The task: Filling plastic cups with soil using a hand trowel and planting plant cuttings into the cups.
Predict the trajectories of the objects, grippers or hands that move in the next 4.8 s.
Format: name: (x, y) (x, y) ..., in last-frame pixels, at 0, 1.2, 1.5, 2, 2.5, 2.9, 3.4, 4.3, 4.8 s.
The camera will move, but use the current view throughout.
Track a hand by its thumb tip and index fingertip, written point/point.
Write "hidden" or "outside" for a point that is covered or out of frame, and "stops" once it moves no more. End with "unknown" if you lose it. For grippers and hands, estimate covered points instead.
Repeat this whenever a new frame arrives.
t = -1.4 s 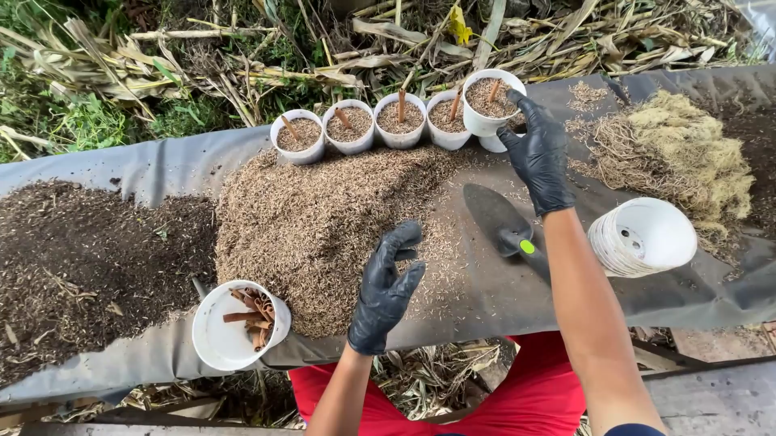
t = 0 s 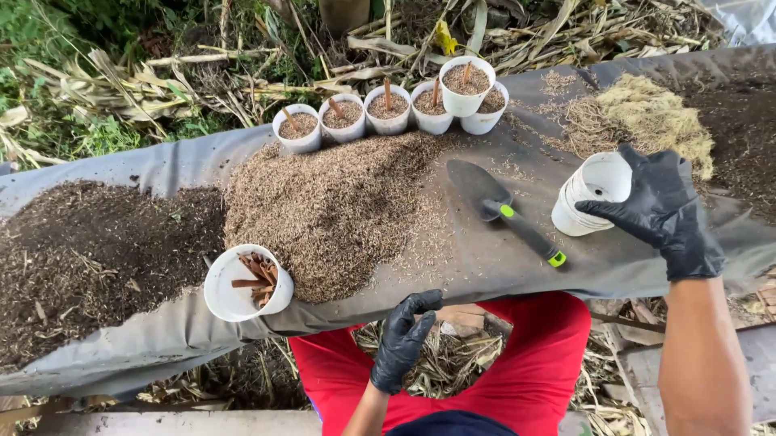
white plastic cup with drainage holes: (603, 184) (597, 199) (589, 195) (598, 197) (614, 178) (471, 239) (427, 252) (401, 271) (399, 270)
black and green hand trowel: (497, 206) (497, 206) (497, 206) (497, 206) (497, 206) (497, 206) (497, 206) (507, 240) (419, 216)
left hand: (432, 313)/(437, 296) (450, 336)/(455, 320) (447, 338)/(452, 324) (451, 340)/(455, 324) (453, 346)/(458, 328) (418, 325)/(414, 297) (416, 306)/(400, 273) (406, 299)/(390, 284) (414, 299)/(375, 269)
right hand: (583, 208)/(615, 158) (580, 235)/(596, 163) (574, 233)/(581, 152) (592, 237)/(587, 166) (598, 211)/(593, 141) (458, 278)/(448, 207) (435, 286)/(441, 215) (565, 265)/(532, 244) (459, 230)/(449, 208)

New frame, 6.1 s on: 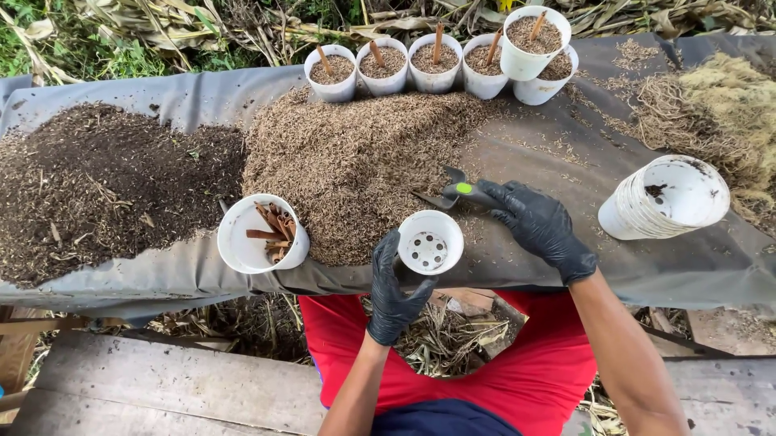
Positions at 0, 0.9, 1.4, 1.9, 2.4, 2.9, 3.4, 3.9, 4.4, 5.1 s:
white plastic cup with drainage holes: (429, 243) (428, 243) (430, 242) (429, 242) (432, 241) (433, 228) (436, 224) (435, 225) (433, 225) (410, 222)
black and green hand trowel: (455, 189) (453, 190) (457, 191) (491, 200) (513, 209) (542, 232) (515, 243) (489, 231) (491, 216) (532, 253)
left hand: (436, 275)/(395, 235) (436, 275)/(392, 233) (439, 273)/(390, 230) (442, 270)/(387, 230) (454, 259)/(382, 221) (454, 251)/(387, 208) (459, 246)/(401, 207) (459, 245)/(398, 206) (456, 245)/(395, 208) (431, 244)/(376, 206)
right hand: (491, 213)/(486, 188) (490, 213)/(486, 189) (484, 211)/(479, 184) (513, 221)/(517, 194) (527, 226)/(535, 207) (571, 243)/(566, 209) (592, 230)/(551, 208) (539, 203)/(519, 189) (588, 192)/(525, 166) (588, 257)/(564, 228)

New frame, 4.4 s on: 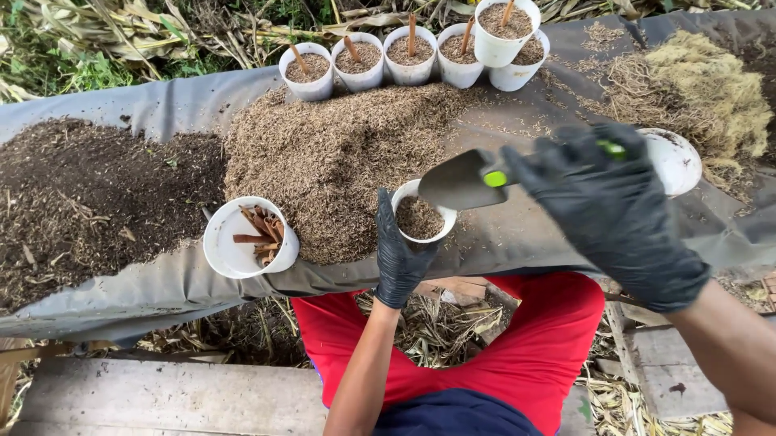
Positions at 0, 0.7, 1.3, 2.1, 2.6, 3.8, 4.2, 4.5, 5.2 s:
white plastic cup with drainage holes: (422, 212) (398, 211) (380, 204) (353, 212) (356, 205) (422, 208) (425, 205) (396, 200) (386, 212)
black and green hand trowel: (480, 179) (510, 222) (524, 256) (433, 191) (457, 204) (481, 196) (489, 179) (532, 199) (479, 193)
left hand: (445, 231)/(383, 198) (420, 231)/(363, 197) (401, 228)/(346, 192) (376, 237)/(304, 201) (379, 226)/(311, 193) (442, 229)/(391, 191) (441, 226)/(390, 185) (414, 220)/(362, 184) (401, 229)/(347, 194)
right hand: (570, 165)/(507, 143) (573, 230)/(549, 203) (580, 267)/(563, 231) (472, 181)/(468, 175) (501, 220)/(502, 211) (568, 197)/(524, 169) (530, 168)/(568, 162) (589, 214)/(576, 186) (527, 209)/(524, 192)

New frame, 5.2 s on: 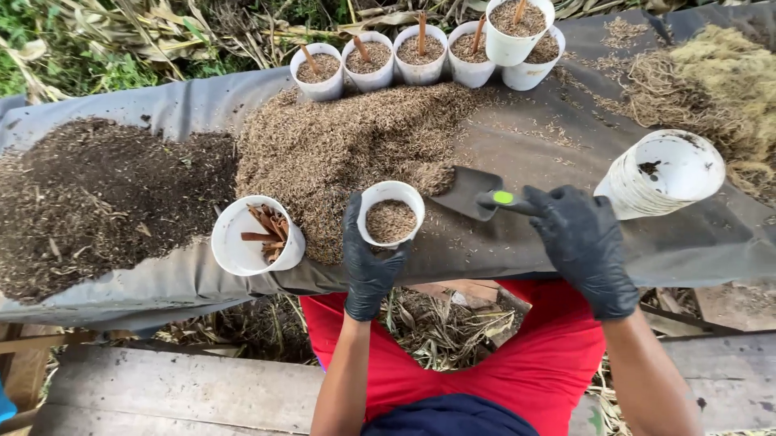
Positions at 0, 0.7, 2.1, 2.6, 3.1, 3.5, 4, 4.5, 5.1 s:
white plastic cup with drainage holes: (390, 214) (425, 214) (363, 197) (401, 205) (408, 202) (420, 207) (382, 195) (372, 203) (386, 210)
black and green hand trowel: (487, 196) (495, 196) (452, 210) (521, 187) (516, 183) (492, 207) (508, 210) (454, 195) (467, 194)
left hand: (406, 232)/(351, 196) (441, 233)/(392, 190) (385, 221)/(319, 183) (418, 226)/(359, 187) (429, 223)/(366, 181) (433, 230)/(384, 175) (402, 214)/(332, 173) (391, 224)/(327, 180) (404, 228)/(339, 188)
right hand: (536, 214)/(534, 196) (540, 198)/(565, 187) (492, 239)/(485, 210) (572, 214)/(571, 187) (577, 201)/(567, 176) (536, 239)/(534, 218) (547, 245)/(550, 228) (492, 215)/(490, 197) (504, 219)/(508, 197)

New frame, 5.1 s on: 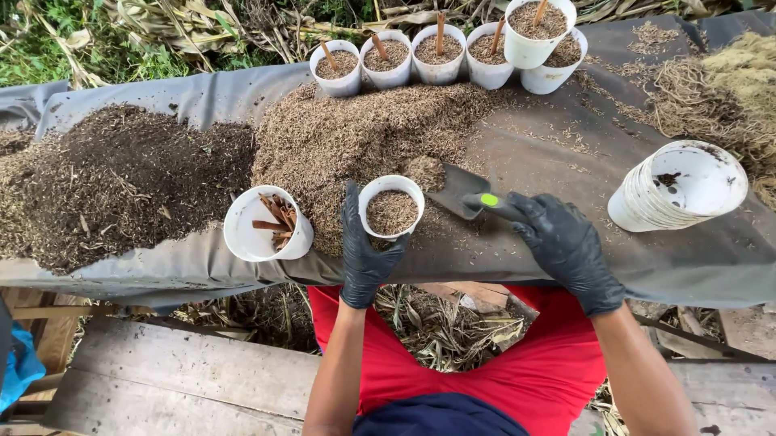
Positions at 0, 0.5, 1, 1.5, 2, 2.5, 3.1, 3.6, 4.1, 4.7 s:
white plastic cup with drainage holes: (392, 207) (414, 211) (425, 210) (428, 209) (423, 204) (418, 200) (435, 203) (438, 204) (449, 208) (446, 208)
black and green hand trowel: (475, 196) (512, 190) (494, 207) (501, 218) (511, 206) (507, 202) (511, 177) stops
left hand: (409, 226)/(347, 183) (428, 233)/(376, 193) (442, 229)/(389, 187) (437, 228)/(393, 183) (434, 227)/(397, 191) (432, 228)/(393, 193) (449, 231)/(412, 192) (444, 231)/(413, 193) (444, 236)/(411, 191) (279, 219)/(282, 200)
right hand: (510, 224)/(516, 202) (558, 223)/(555, 193) (567, 219)/(530, 200) (553, 242)/(532, 218) (559, 242)/(551, 213) (549, 240)/(547, 210) (540, 219)/(542, 197) (525, 217)/(534, 193) (457, 236)/(474, 192) (460, 235)/(481, 191)

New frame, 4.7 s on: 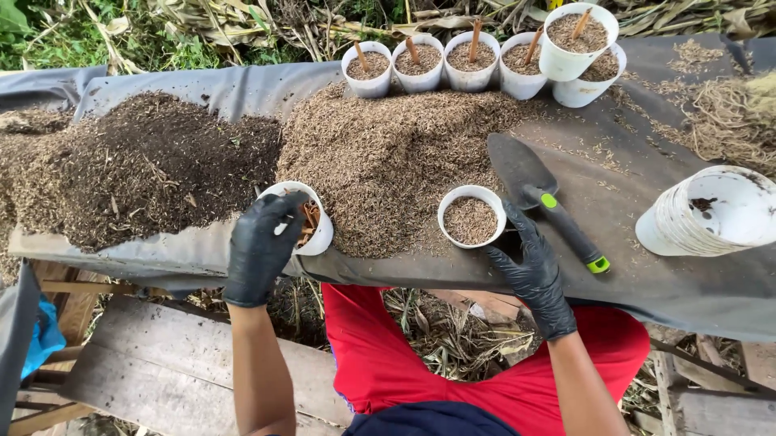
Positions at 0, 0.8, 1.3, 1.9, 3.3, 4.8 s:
reddish-brown stick cutting: hidden hidden (264, 201) (421, 199) (494, 209) (484, 207)
left hand: (304, 217)/(309, 199) (307, 213)/(309, 205) (245, 181)/(229, 180) (424, 188)/(426, 180) (470, 245)/(446, 190) (470, 244)/(445, 190)
right hand: (482, 246)/(507, 203) (485, 243)/(508, 208) (485, 244)/(508, 211) (498, 235)/(516, 213) (484, 204)/(483, 199) (466, 207)/(472, 210)

